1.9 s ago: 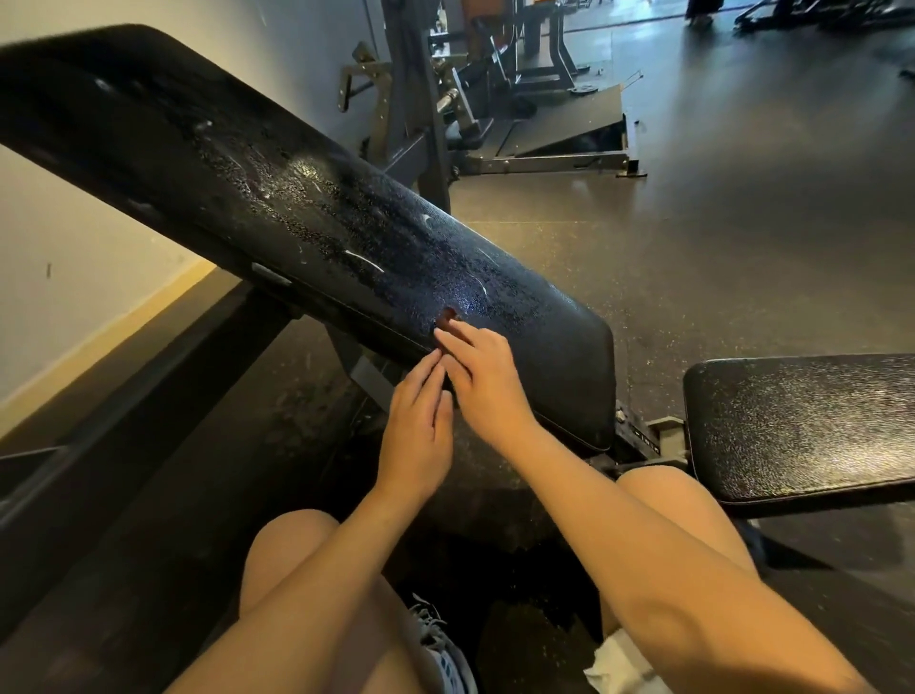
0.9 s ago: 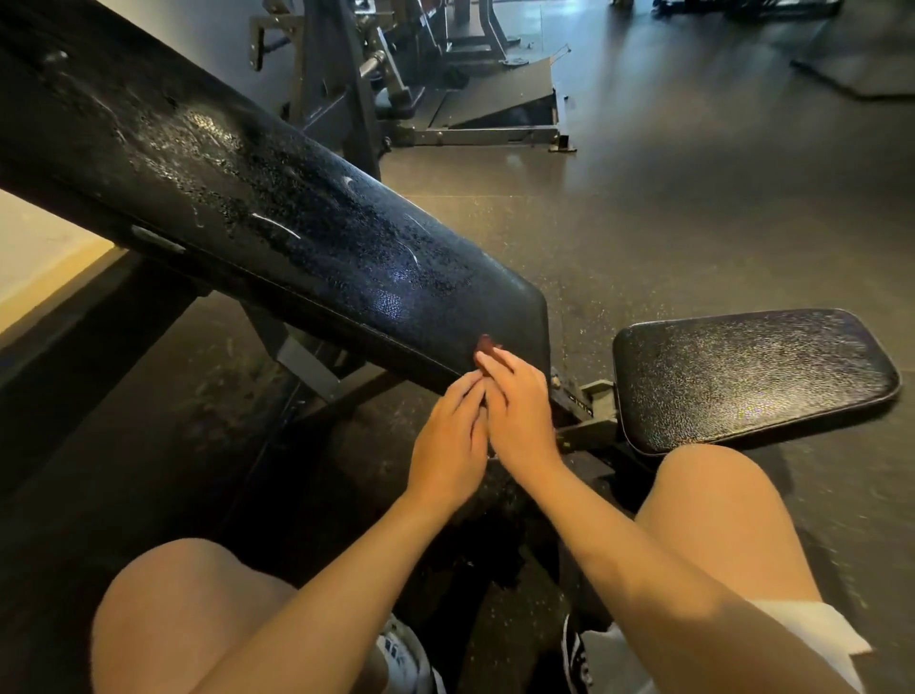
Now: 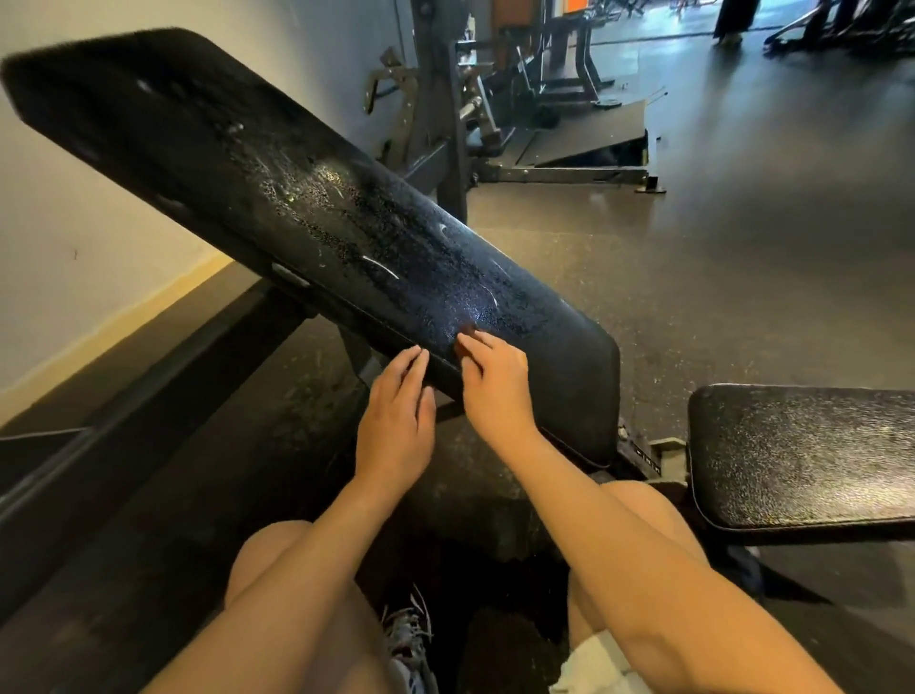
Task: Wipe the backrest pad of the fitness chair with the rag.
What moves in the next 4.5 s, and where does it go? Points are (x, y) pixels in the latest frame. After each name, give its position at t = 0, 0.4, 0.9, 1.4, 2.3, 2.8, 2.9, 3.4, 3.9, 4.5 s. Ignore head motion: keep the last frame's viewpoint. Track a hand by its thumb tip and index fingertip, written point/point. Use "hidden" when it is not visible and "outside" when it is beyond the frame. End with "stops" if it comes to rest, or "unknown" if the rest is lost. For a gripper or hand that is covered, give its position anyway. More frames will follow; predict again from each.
brown rag: (466, 336) (460, 322) (435, 327) (445, 296) (489, 293) (479, 295) (494, 298) (534, 312) (545, 344) (551, 328)
left hand: (427, 389)/(419, 353) (410, 369)/(409, 336) (415, 348)/(415, 325) (428, 323)/(423, 306) (466, 315)/(461, 300) (465, 313)/(461, 299) (465, 317)/(461, 301) (504, 322)/(502, 309) (533, 316)/(536, 303) (510, 282)/(516, 268)
right hand: (472, 357)/(464, 334) (466, 340)/(457, 322) (448, 328)/(434, 311) (454, 326)/(442, 304) (496, 316)/(481, 296) (483, 324)/(465, 302) (506, 316)/(493, 298) (527, 331)/(523, 308) (561, 332)/(555, 302) (601, 327)/(604, 292)

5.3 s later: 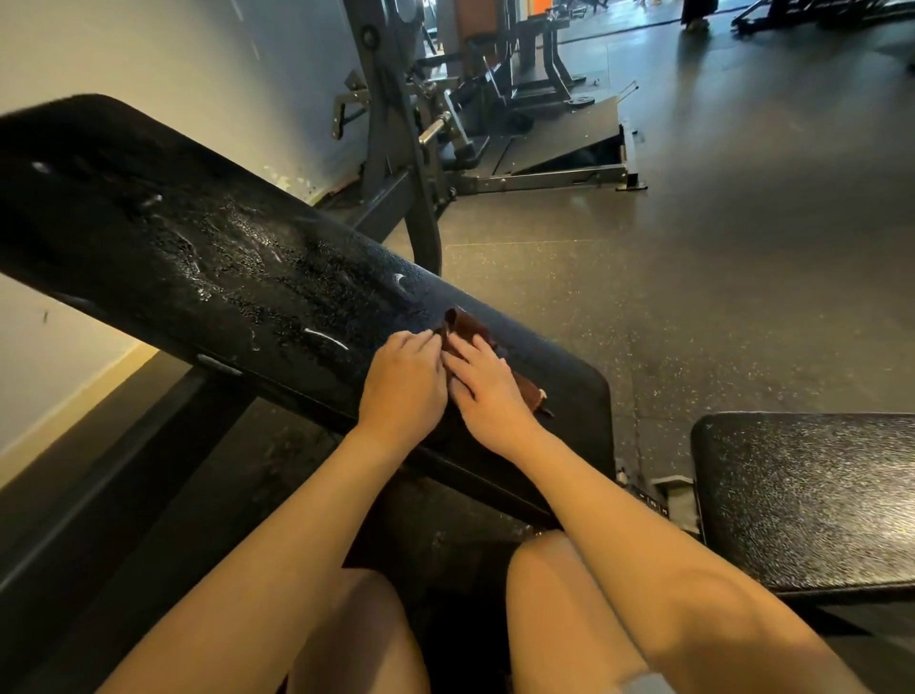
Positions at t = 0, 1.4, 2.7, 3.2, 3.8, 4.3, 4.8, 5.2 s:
brown rag: (476, 343) (463, 285) (559, 338) (604, 374) (522, 376) (436, 360) (439, 355) (474, 363)
left hand: (435, 357)/(433, 337) (442, 320)/(434, 300) (523, 357)/(518, 338) (546, 374)/(539, 355) (481, 410)/(479, 388) (410, 423)/(402, 391) (379, 425)/(373, 389) (417, 406)/(412, 378)
right hand: (451, 376)/(434, 343) (451, 312)/(434, 303) (552, 355)/(542, 338) (594, 383)/(587, 368) (496, 405)/(488, 377) (417, 403)/(408, 367) (433, 386)/(422, 361) (457, 398)/(452, 368)

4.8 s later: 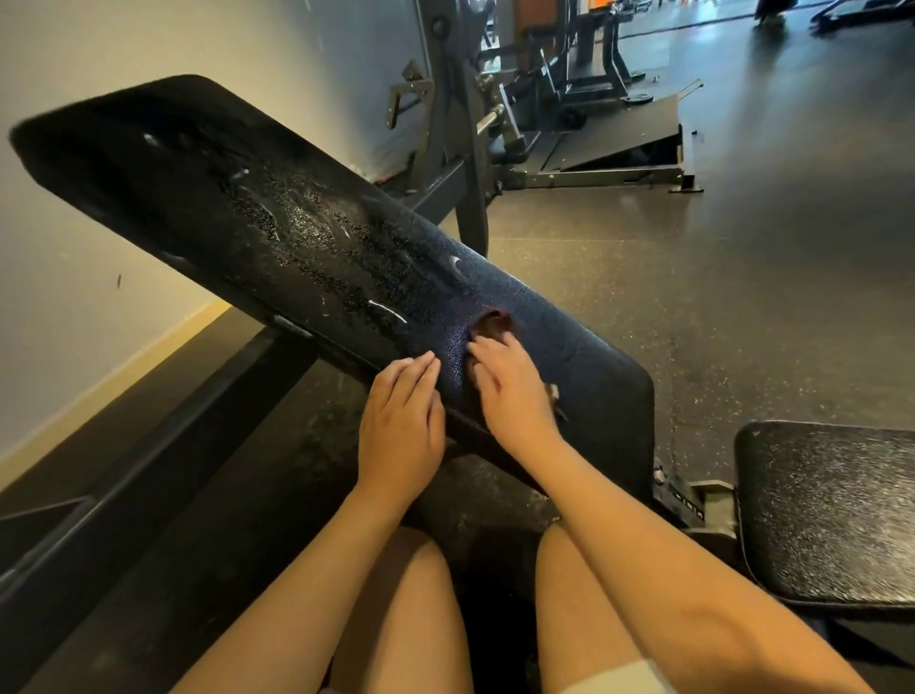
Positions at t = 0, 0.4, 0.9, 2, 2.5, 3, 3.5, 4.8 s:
brown rag: (492, 335) (525, 345) (562, 320) (415, 339) (381, 323) (395, 311) (396, 295) (406, 292)
left hand: (432, 395)/(428, 362) (469, 381)/(464, 355) (491, 348)/(485, 332) (346, 382)/(342, 344) (332, 373)/(324, 338) (368, 362)/(372, 339) (365, 356)/(367, 332) (370, 335)/(372, 318)
right hand: (484, 364)/(475, 340) (506, 377)/(503, 349) (535, 333)/(536, 315) (390, 376)/(379, 360) (360, 358)/(353, 339) (378, 344)/(364, 323) (377, 332)/(365, 309) (400, 329)/(389, 300)

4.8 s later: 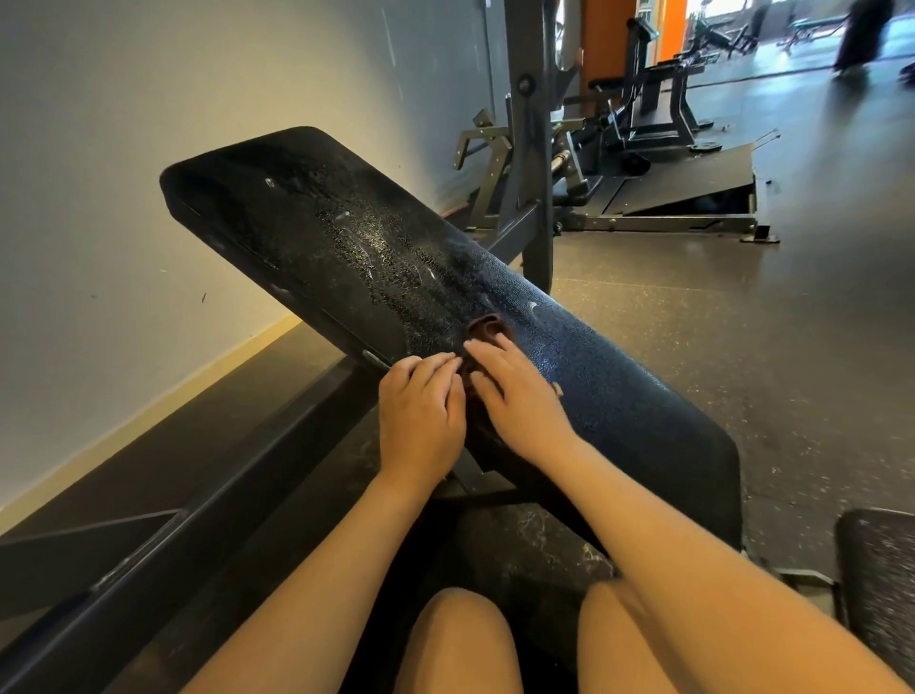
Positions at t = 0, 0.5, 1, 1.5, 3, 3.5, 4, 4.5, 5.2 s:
brown rag: (488, 336) (511, 332) (538, 318) (528, 315) (498, 308) (485, 325) (504, 306) (532, 296) (504, 312)
left hand: (451, 377)/(452, 360) (452, 390)/(452, 365) (459, 381)/(457, 357) (470, 359)/(469, 342) (480, 339)/(478, 324) (457, 360)/(454, 337) (449, 369)/(447, 340) (473, 346)/(472, 325) (474, 344)/(469, 323)
right hand: (479, 373)/(469, 343) (505, 361)/(493, 334) (525, 338)/(524, 310) (521, 332)/(529, 303) (501, 346)/(489, 313) (497, 337)/(493, 301) (495, 330)/(496, 289) (532, 312)/(533, 286) (516, 332)/(509, 305)

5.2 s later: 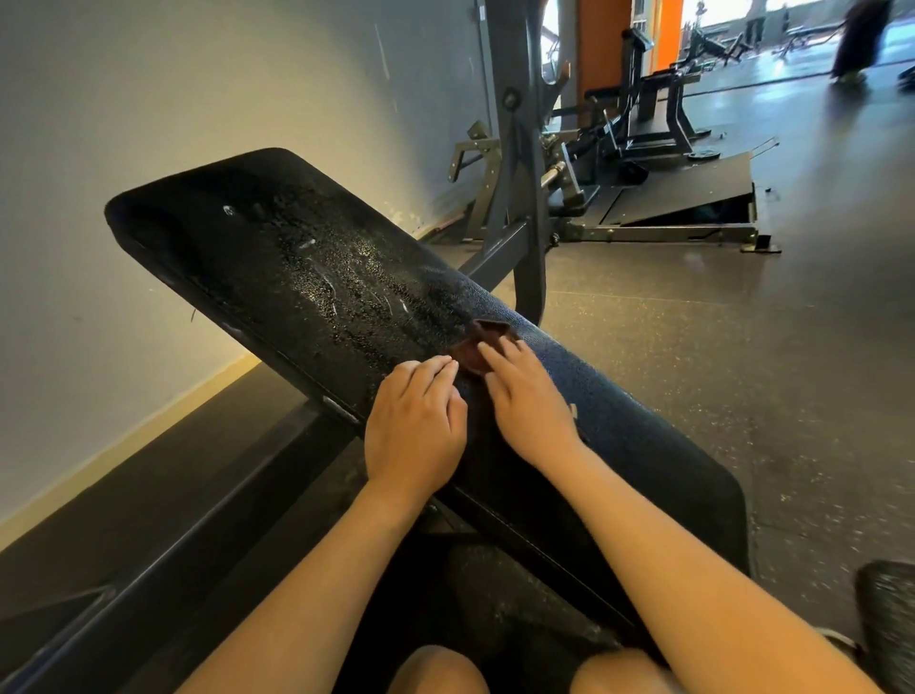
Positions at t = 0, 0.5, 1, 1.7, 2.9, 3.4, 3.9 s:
brown rag: (483, 348) (509, 334) (455, 331) (426, 422) (316, 404) (322, 407) (330, 405)
left hand: (447, 387)/(444, 362) (450, 385)/(444, 360) (445, 384)/(443, 361) (400, 476)/(405, 435) (331, 417)/(315, 377) (328, 412)/(322, 372) (346, 422)/(343, 380)
right hand: (496, 370)/(489, 340) (505, 353)/(505, 330) (463, 361)/(447, 334) (447, 447)/(426, 421) (392, 427)/(388, 391) stops

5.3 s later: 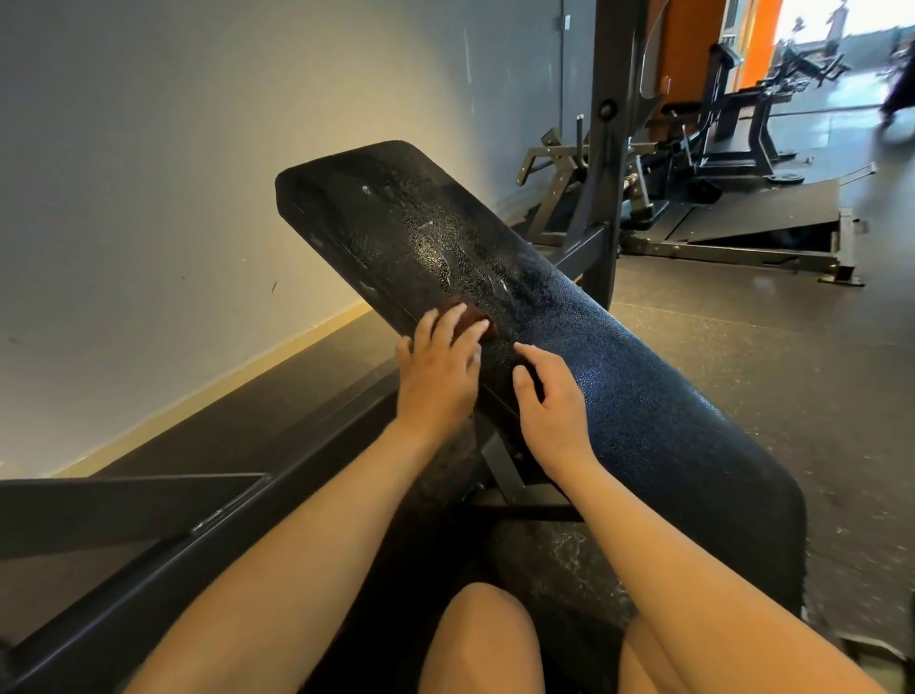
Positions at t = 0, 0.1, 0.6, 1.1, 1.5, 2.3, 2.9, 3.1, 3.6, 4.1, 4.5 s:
brown rag: (466, 326) (487, 340) (483, 336) (508, 381) (478, 315) (469, 331) (444, 325) (445, 333) (466, 358) (504, 370) (518, 344)
left hand: (470, 348)/(478, 325) (502, 380)/(509, 356) (490, 373)/(495, 346) (491, 364)/(500, 329) (441, 378)/(438, 343) (444, 386)/(442, 352) (417, 375)/(416, 347) (416, 382)/(413, 353) (430, 379)/(427, 344) (475, 370)/(475, 338) (494, 343)/(495, 326)
right hand: (522, 370)/(517, 347) (527, 369)/(521, 347) (509, 359)/(504, 337) (498, 379)/(502, 328) (480, 350)/(467, 318) (449, 372)/(442, 339) (418, 362)/(414, 336) (431, 377)/(424, 362) (460, 359)/(451, 338) (502, 348)/(489, 319) (508, 351)/(498, 314)

